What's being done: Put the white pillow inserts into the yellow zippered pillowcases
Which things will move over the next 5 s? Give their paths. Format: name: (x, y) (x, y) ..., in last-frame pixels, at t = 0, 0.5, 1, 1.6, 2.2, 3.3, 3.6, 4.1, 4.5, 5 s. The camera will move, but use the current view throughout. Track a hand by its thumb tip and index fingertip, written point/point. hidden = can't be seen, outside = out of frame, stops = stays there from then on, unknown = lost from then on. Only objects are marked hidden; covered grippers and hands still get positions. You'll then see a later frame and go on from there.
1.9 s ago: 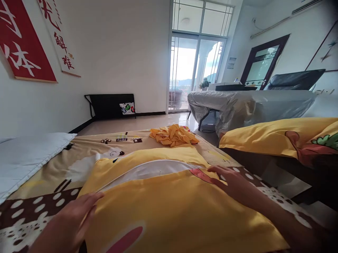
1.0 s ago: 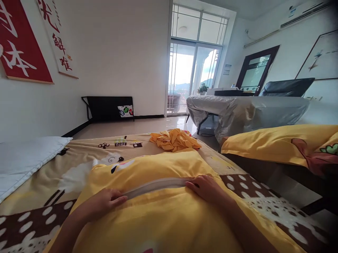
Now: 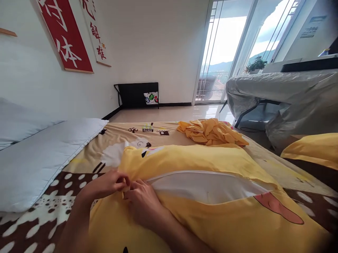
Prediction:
pillow in yellow zippered pillowcase: (193, 202) (199, 202) (200, 202) (199, 203) (199, 203) (194, 204) (191, 205) (188, 210) (185, 210) (182, 215)
left hand: (125, 185)/(127, 189) (128, 194)/(120, 195) (124, 189)/(118, 191) (127, 187)/(117, 195) (123, 194)/(120, 194) (131, 188)/(132, 190) (126, 197)/(122, 194) (118, 201)/(113, 197) (146, 189)/(149, 188) (160, 194)/(152, 203)
right hand: (131, 203)/(126, 201) (131, 209)/(129, 209) (130, 192)/(127, 199) (123, 198)/(123, 203) (127, 192)/(127, 206) (140, 192)/(132, 194) (140, 190)/(139, 196) (166, 187)/(168, 203) (169, 185)/(167, 196) (170, 186)/(167, 189)

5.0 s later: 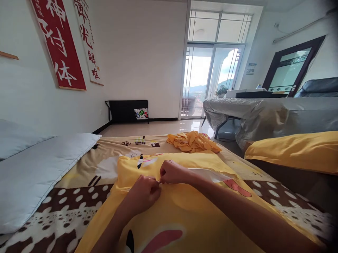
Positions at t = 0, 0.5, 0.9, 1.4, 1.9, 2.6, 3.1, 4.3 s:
pillow in yellow zippered pillowcase: (174, 200) (174, 201) (175, 201) (180, 199) (193, 194) (190, 178) (188, 181) (187, 182)
left hand: (158, 188)/(152, 195) (159, 184)/(155, 188) (156, 187)/(148, 190) (155, 190)/(145, 193) (158, 186)/(161, 188) (211, 180)/(211, 183) (211, 183)/(214, 188) (225, 188)/(228, 191)
right hand: (165, 181)/(163, 184) (162, 181)/(161, 187) (180, 182)/(180, 189) (198, 185)/(198, 192) (220, 180)/(219, 186) (222, 181)/(221, 186) (235, 183)/(234, 187) (240, 171)/(238, 176)

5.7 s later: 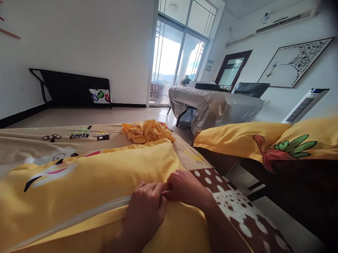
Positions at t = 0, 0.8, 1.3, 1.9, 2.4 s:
left hand: (158, 193)/(164, 197) (160, 189)/(160, 195) (158, 190)/(161, 197) (156, 196)/(153, 195) (145, 180)/(144, 185)
right hand: (164, 191)/(175, 195) (170, 189)/(173, 194) (170, 187)/(174, 187) (180, 175)/(181, 179) (171, 187)/(170, 183)

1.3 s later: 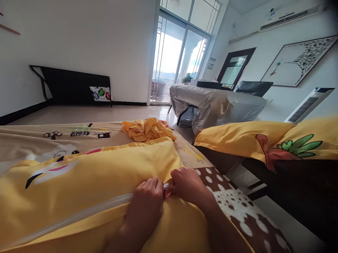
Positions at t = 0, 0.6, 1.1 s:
pillow in yellow zippered pillowcase: (108, 199) (113, 198) (115, 197)
left hand: (159, 188)/(162, 195) (156, 195)/(153, 193) (146, 178)/(144, 183)
right hand: (171, 185)/(175, 186) (182, 174)/(182, 177) (172, 185)/(171, 182)

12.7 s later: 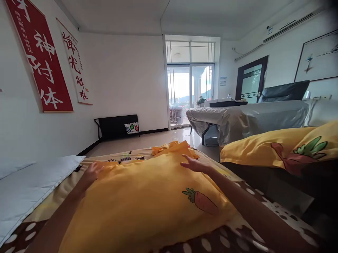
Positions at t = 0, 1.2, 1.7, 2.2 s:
pillow in yellow zippered pillowcase: (153, 200) (151, 209) (157, 205) (153, 213)
right hand: (180, 163)/(179, 155) (218, 199)/(215, 194) (211, 188)/(214, 192) (187, 189)/(184, 179)

